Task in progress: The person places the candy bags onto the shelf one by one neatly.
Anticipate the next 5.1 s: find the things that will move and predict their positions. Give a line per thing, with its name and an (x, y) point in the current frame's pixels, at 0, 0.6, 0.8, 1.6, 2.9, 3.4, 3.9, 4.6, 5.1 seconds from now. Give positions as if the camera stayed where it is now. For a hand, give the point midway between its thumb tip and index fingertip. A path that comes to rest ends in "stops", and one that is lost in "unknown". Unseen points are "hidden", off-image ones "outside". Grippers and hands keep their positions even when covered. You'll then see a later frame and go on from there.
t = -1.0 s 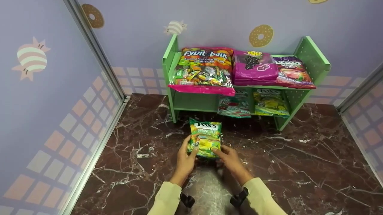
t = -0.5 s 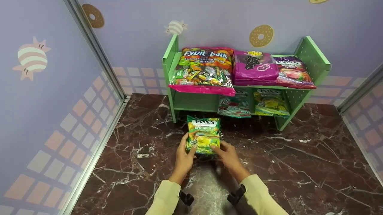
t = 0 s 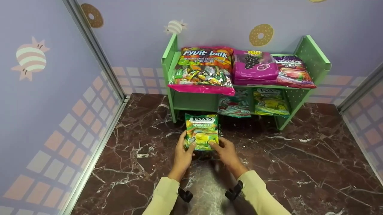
green Fox's Spring Tea candy bag: (202, 132) (200, 128) (199, 127) (200, 122) (198, 117) (199, 115) (199, 113) (199, 107) (199, 105)
left hand: (189, 133) (187, 129) (187, 128) (188, 121) (188, 118) (189, 118) (188, 115) (187, 110) (188, 108)
right hand: (208, 138) (206, 134) (205, 132) (206, 126) (206, 124) (206, 124) (210, 121) (216, 128) (218, 136)

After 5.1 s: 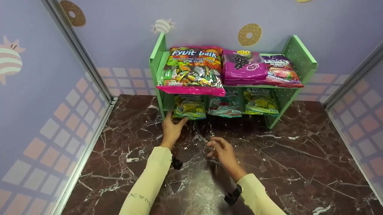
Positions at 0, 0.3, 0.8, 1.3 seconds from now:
right hand: (209, 137) (211, 140) (216, 142) (216, 141)

